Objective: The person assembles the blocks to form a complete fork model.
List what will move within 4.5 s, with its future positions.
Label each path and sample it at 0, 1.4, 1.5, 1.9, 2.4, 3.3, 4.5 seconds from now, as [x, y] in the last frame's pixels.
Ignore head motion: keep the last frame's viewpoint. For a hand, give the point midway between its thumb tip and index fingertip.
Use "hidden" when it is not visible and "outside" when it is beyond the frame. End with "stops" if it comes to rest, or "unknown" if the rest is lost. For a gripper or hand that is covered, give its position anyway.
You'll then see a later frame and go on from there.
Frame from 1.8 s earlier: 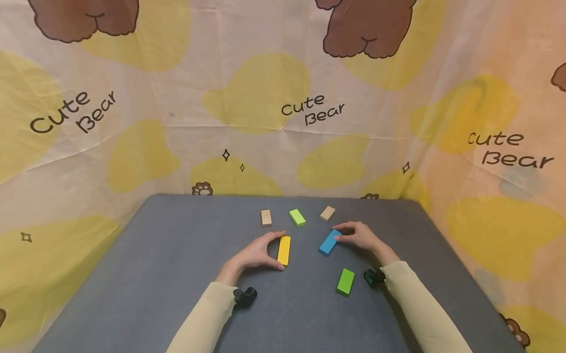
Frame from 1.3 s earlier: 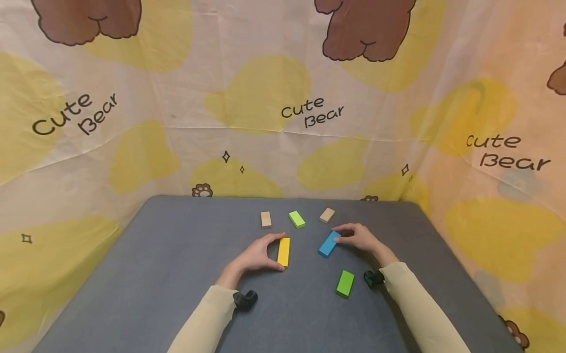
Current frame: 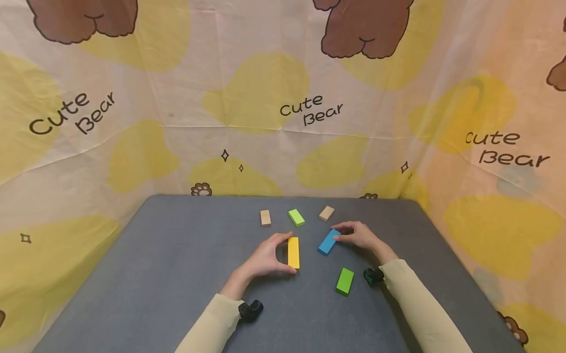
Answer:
long yellow block: [294, 253] [302, 265] [302, 266] [304, 268] stops
left hand: [291, 252] [300, 264] [300, 265] [302, 268] [302, 269] [302, 271] [299, 265]

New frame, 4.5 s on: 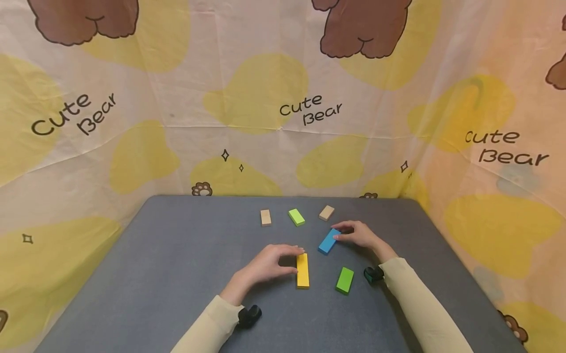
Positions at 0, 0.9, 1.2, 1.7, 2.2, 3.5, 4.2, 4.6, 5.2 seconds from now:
left hand: [298, 264] [303, 278] stops

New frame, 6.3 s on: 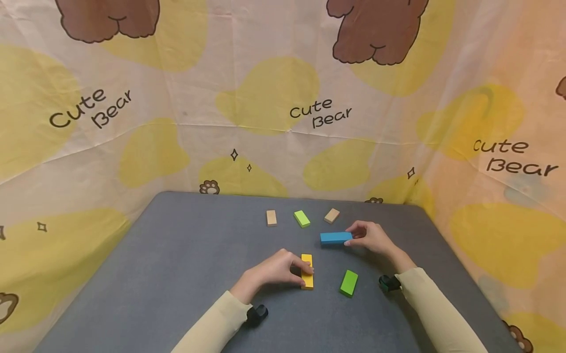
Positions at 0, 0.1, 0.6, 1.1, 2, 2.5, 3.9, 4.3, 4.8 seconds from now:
long blue block: [336, 238] [335, 238] [330, 237] [324, 239] [313, 243] [306, 243] [308, 249] stops
right hand: [342, 239] [342, 239] [337, 239] [332, 241] [320, 243] [313, 244] [315, 249] stops

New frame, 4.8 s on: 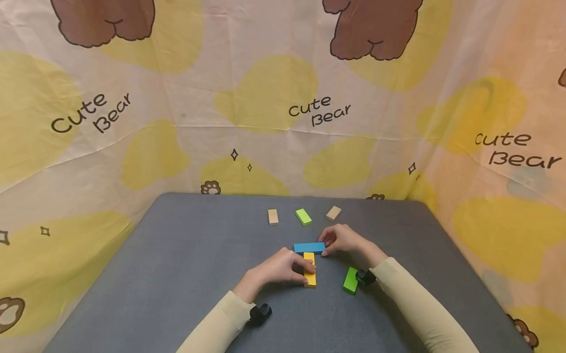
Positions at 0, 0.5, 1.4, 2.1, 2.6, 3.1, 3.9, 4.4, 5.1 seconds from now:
right hand: [317, 249] [317, 250] [316, 250] [317, 251] [317, 251] [317, 250] [319, 246] [337, 251] [349, 268]

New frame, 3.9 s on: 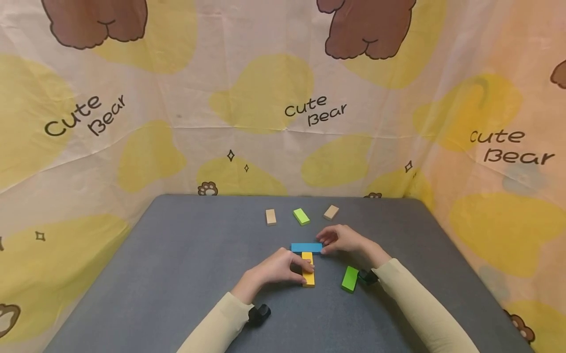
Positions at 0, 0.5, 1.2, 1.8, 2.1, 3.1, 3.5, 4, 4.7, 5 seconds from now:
right hand: [316, 245] [335, 250] [347, 267] [351, 276] [350, 278] [346, 281] stops

